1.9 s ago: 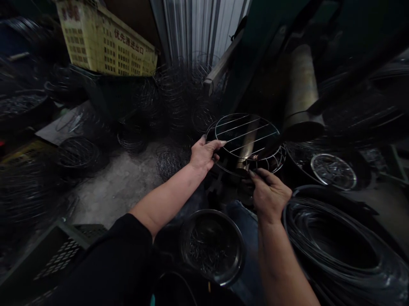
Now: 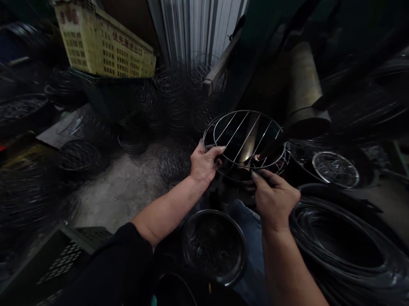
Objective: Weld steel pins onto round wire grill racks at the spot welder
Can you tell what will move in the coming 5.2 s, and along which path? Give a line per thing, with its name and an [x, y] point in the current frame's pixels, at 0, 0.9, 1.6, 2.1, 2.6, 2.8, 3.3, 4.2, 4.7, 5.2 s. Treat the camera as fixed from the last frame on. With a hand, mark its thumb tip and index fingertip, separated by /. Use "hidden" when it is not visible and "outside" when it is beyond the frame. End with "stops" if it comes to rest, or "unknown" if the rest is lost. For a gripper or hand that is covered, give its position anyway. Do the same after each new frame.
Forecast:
small steel pin: hidden hidden hidden hidden [253, 177] [249, 169] [249, 165] [249, 166] hidden hidden
right hand: [252, 171]/[253, 170] [254, 166]/[256, 167] [245, 188]/[245, 186] [210, 247]/[204, 244] [257, 180]/[256, 178] [253, 171]/[254, 169] [253, 168]/[257, 168] [251, 171]/[255, 170] [253, 175]/[255, 172] [208, 245]/[203, 246]

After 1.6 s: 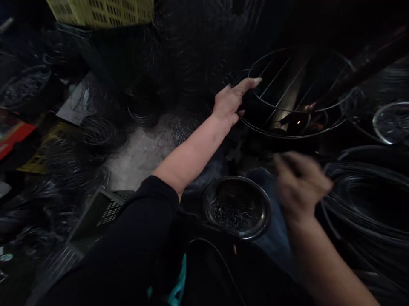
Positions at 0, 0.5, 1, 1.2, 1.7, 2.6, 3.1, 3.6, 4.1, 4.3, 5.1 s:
round wire grill rack: [288, 88] [284, 93] [299, 91] [298, 85] [299, 79] [293, 85] [298, 85] [296, 87] [293, 90] [295, 92] [297, 87]
small steel pin: hidden hidden [296, 133] [291, 123] [291, 118] [289, 120] hidden hidden hidden hidden hidden
small steel pin: hidden hidden hidden hidden hidden hidden hidden hidden [270, 158] [284, 142] [291, 124]
right hand: [281, 148]/[280, 146] [231, 207]/[224, 205] [302, 136]/[298, 135] [298, 125]/[297, 123] [298, 121]/[301, 122] [293, 125]/[297, 125] [295, 131]/[296, 128] [229, 206]/[223, 207] [273, 162]/[269, 158] [296, 146]/[286, 143] [298, 129]/[291, 130]

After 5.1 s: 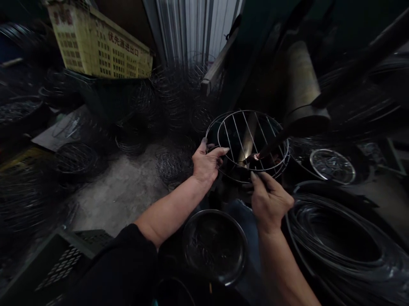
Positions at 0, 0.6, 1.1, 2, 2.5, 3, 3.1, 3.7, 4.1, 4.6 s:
round wire grill rack: [247, 144] [249, 141] [251, 141] [252, 145] [245, 145] [251, 150] [253, 151] [251, 153] [250, 151] [247, 144]
small steel pin: [250, 168] [250, 164] [252, 162] [256, 163] hidden hidden hidden hidden hidden hidden
small steel pin: hidden hidden hidden hidden hidden [247, 249] [250, 252] [272, 263] [260, 216] [251, 168]
left hand: [230, 149]/[214, 140] [230, 144]/[217, 138] [232, 140]/[218, 138] [229, 138]/[216, 134] [221, 139]/[208, 132] [226, 152]/[213, 141] [228, 152]/[215, 143] [230, 151]/[214, 145] [227, 154]/[213, 147] [229, 150]/[213, 144]
right hand: [253, 173]/[251, 172] [253, 168]/[252, 169] [253, 167]/[252, 167] [259, 169]/[257, 168] [210, 243]/[205, 244] [246, 249]/[249, 244] [252, 255]/[253, 250] [282, 274]/[276, 266] [269, 222]/[262, 215] [255, 173]/[254, 170]

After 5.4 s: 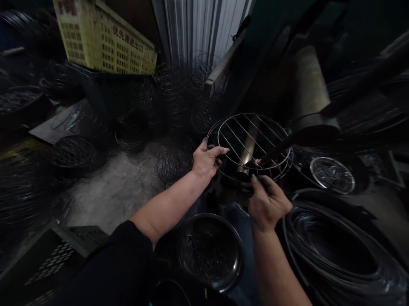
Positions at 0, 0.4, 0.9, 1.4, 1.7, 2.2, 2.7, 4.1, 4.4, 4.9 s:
small steel pin: hidden hidden hidden [254, 260] [254, 225] [250, 175] [251, 171] hidden hidden hidden
left hand: [230, 150]/[215, 141] [228, 146]/[214, 135] [230, 140]/[215, 134] [229, 129]/[221, 128] [222, 137]/[211, 133] [226, 148]/[213, 144] [226, 144]/[214, 141] [229, 138]/[218, 128] [227, 139]/[216, 129] [223, 140]/[212, 127]
right hand: [253, 175]/[256, 177] [254, 170]/[255, 172] [260, 180]/[261, 177] [259, 266]/[251, 262] [259, 234]/[255, 228] [251, 177]/[251, 175] [253, 174]/[254, 176] [205, 249]/[199, 248] [206, 253]/[200, 249] [209, 246]/[202, 244]

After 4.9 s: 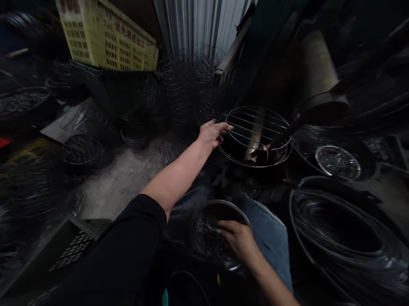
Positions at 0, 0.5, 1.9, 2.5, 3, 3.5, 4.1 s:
round wire grill rack: [256, 135] [258, 140] [255, 133] [256, 132] [255, 135] [256, 137] [243, 140]
small steel pin: [214, 225] [266, 205] [261, 156] [261, 153] [257, 158] hidden hidden
left hand: [231, 128]/[219, 117] [238, 137]/[225, 128] [236, 134]/[221, 123] [236, 130]/[223, 123] [236, 129]/[214, 123] [231, 117]/[225, 122] [219, 136]/[208, 128]
right hand: [221, 228]/[214, 227] [272, 202]/[272, 200] [264, 158]/[264, 159] [264, 155]/[266, 156] [261, 160]/[261, 159] [265, 169]/[268, 166] [212, 232]/[207, 234]

